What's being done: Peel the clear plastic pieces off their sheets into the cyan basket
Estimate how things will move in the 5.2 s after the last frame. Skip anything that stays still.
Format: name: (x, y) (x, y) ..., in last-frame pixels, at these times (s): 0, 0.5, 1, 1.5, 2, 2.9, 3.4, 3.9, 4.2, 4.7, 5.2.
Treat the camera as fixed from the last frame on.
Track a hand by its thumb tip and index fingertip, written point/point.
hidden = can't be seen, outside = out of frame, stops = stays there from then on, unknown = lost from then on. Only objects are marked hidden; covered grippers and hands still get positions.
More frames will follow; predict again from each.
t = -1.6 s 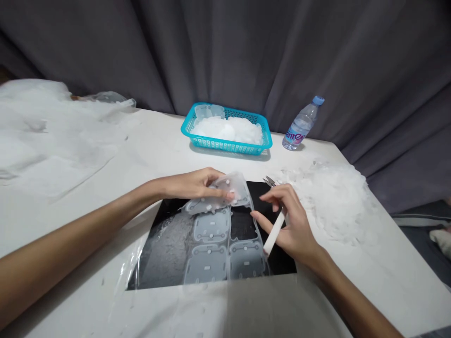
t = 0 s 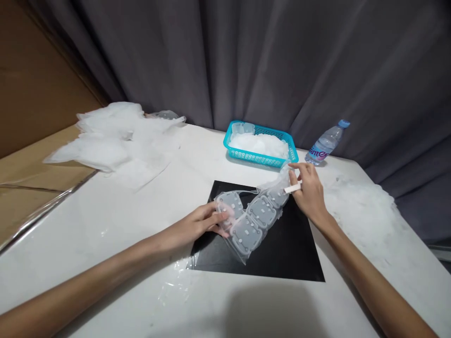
clear plastic sheet of molded pieces: (255, 218) (250, 220) (264, 238) (259, 235) (257, 230) (253, 227) stops
white craft knife: (293, 188) (264, 258) (300, 207) (283, 208) (288, 218) (296, 241) (277, 286) (271, 286) (271, 292) (280, 308) (262, 314)
clear plastic piece: (230, 207) (231, 216) (241, 240) (236, 248) (232, 247) (239, 245) (237, 241) stops
clear plastic piece: hidden hidden hidden hidden (276, 204) (269, 200) stops
left hand: (232, 212)/(234, 217) (231, 205)/(220, 215) (237, 233)/(228, 237) (246, 210)/(235, 212) (260, 188)/(252, 189) (229, 251)/(233, 244) (215, 313)/(236, 268) (214, 316)/(238, 272) (213, 315)/(237, 272) (211, 312)/(238, 274) (209, 293)/(232, 274)
right hand: (289, 175)/(285, 169) (257, 240)/(262, 241) (289, 202)/(296, 204) (278, 201)/(272, 189) (286, 211)/(291, 207) (282, 231)/(261, 229) (249, 269)/(242, 265) (243, 278)/(240, 278) (241, 280)/(237, 280) (246, 278)/(240, 281) (237, 278)/(231, 261)

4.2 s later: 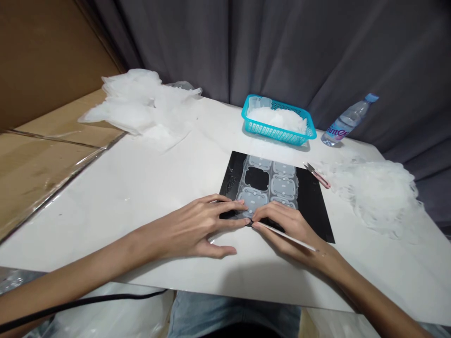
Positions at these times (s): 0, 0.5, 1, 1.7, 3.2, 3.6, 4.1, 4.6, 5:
white craft knife: (285, 236) (294, 247) (275, 253) (289, 230) (289, 205) (293, 202) (284, 211) (292, 201) (301, 204)
clear plastic piece: (253, 201) (253, 201) (253, 201) (248, 194) (255, 191) (257, 191) (253, 189) (256, 195) (259, 199)
left hand: (233, 252)/(253, 223) (231, 250)/(255, 222) (229, 235)/(249, 223) (252, 202)/(243, 218) (270, 177)/(269, 182) (266, 181)/(262, 189) (257, 166)/(259, 182) (266, 182)/(261, 188) (266, 187)/(266, 192)
right hand: (258, 226)/(255, 226) (262, 226)/(258, 227) (253, 228)/(248, 215) (261, 202)/(253, 201) (272, 187)/(270, 183) (274, 185)/(274, 189) (275, 192)/(268, 188) (272, 188)/(270, 184) (276, 190)/(274, 190)

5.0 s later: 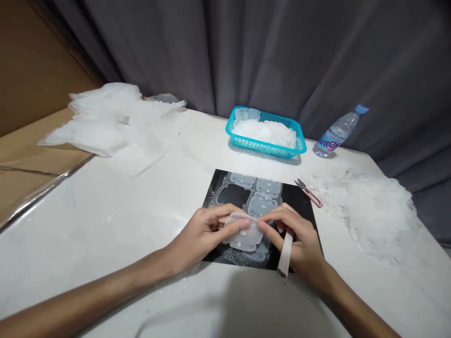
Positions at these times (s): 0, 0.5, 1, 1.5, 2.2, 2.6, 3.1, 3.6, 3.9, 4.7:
white craft knife: (286, 252) (288, 256) (292, 257) (292, 262) (291, 261) (279, 217) (266, 210) stops
pink thread snips: (309, 192) (309, 192) (309, 192) (309, 192) (309, 192) (309, 192) (306, 189) (314, 183) (315, 185) (265, 221)
clear plastic piece: (245, 232) (245, 233) (246, 234) (248, 237) (246, 235) (237, 235) (238, 234) (239, 232) (238, 228) (238, 222)
left hand: (248, 225)/(250, 228) (248, 226)/(251, 229) (248, 228)/(254, 231) (251, 232)/(256, 235) (250, 232)/(249, 236) (245, 229)/(250, 222) (249, 228)/(244, 231) (251, 231)/(250, 228) (251, 227)/(246, 228) (247, 223)/(249, 222)
right hand: (260, 227)/(258, 227) (263, 227)/(262, 228) (264, 230)/(264, 229) (261, 233)/(259, 223) (263, 229)/(264, 230) (267, 216)/(271, 215) (304, 190)/(310, 186) (318, 184)/(315, 186) (320, 182)/(313, 190) (270, 224)/(256, 218)

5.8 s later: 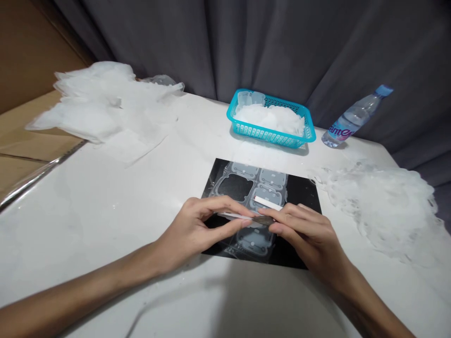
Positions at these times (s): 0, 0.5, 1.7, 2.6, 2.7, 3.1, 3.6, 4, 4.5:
pink thread snips: (265, 220) (265, 219) (266, 219) (299, 181) (298, 182) (298, 184) (311, 188) stops
left hand: (247, 224)/(254, 220) (248, 224)/(253, 220) (249, 223)/(254, 220) (249, 208)/(246, 206) (250, 213)/(245, 209) (251, 217)/(246, 214) (251, 218)/(246, 219) (247, 214)/(227, 209) (250, 220)/(247, 225)
right hand: (274, 224)/(259, 215) (274, 225)/(258, 213) (276, 224)/(258, 215) (298, 185)/(294, 178) (299, 184)/(296, 178) (298, 185)/(298, 182) (258, 218)/(254, 218) (252, 230)/(255, 224) (261, 221)/(260, 223)

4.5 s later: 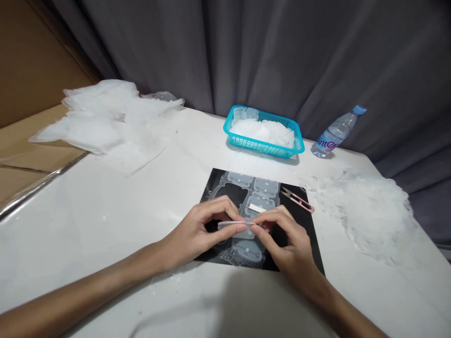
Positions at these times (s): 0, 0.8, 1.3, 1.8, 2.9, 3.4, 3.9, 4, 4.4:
white craft knife: (259, 208) (259, 208) (259, 208) (259, 208) (259, 208) (269, 213) (288, 186) (292, 181) (298, 173)
clear plastic piece: (237, 229) (237, 228) (241, 232) (238, 231) (237, 235) (231, 223) (249, 107) (249, 109) (246, 112)
left hand: (244, 226)/(242, 230) (245, 231)/(246, 231) (240, 228)/(245, 237) (240, 230)/(243, 236) (239, 229)/(245, 236) (241, 209)/(239, 220) (248, 91)/(252, 110) (252, 89)/(254, 101) (255, 205)/(261, 182)
right hand: (255, 227)/(254, 229) (254, 230)/(257, 235) (261, 224)/(261, 232) (251, 238)/(257, 236) (256, 232)/(255, 231) (274, 217)/(280, 213) (292, 194)/(294, 201) (296, 189)/(297, 196) (296, 183)/(297, 190)

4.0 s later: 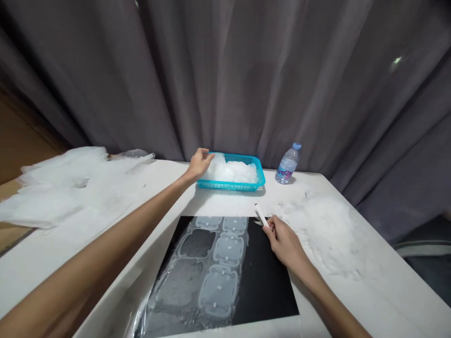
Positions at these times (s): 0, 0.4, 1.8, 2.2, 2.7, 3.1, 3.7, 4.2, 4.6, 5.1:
clear plastic sheet of molded pieces: (211, 263) (211, 263) (219, 271) (223, 265) (223, 269) stops
white craft knife: (262, 218) (264, 210) (258, 311) (267, 325) (278, 255) (273, 258) (270, 260) (271, 266) (271, 264) (269, 277)
clear plastic piece: (235, 224) (235, 224) (234, 227) (237, 236) stops
left hand: (214, 148)/(218, 155) (228, 253)/(233, 226) (225, 260)/(228, 253) (228, 284)/(239, 259) (231, 284)/(241, 256) (232, 285)/(243, 261) (234, 287)/(240, 265) (233, 286)/(241, 262) stops
right hand: (266, 226)/(269, 233) (264, 221)/(267, 226) (242, 311)/(236, 284) (242, 321)/(244, 305) (251, 253)/(252, 255) (249, 256)/(248, 259) (246, 257)/(245, 259) (249, 257)/(245, 261) (249, 259)/(244, 260) (248, 259)/(237, 248)

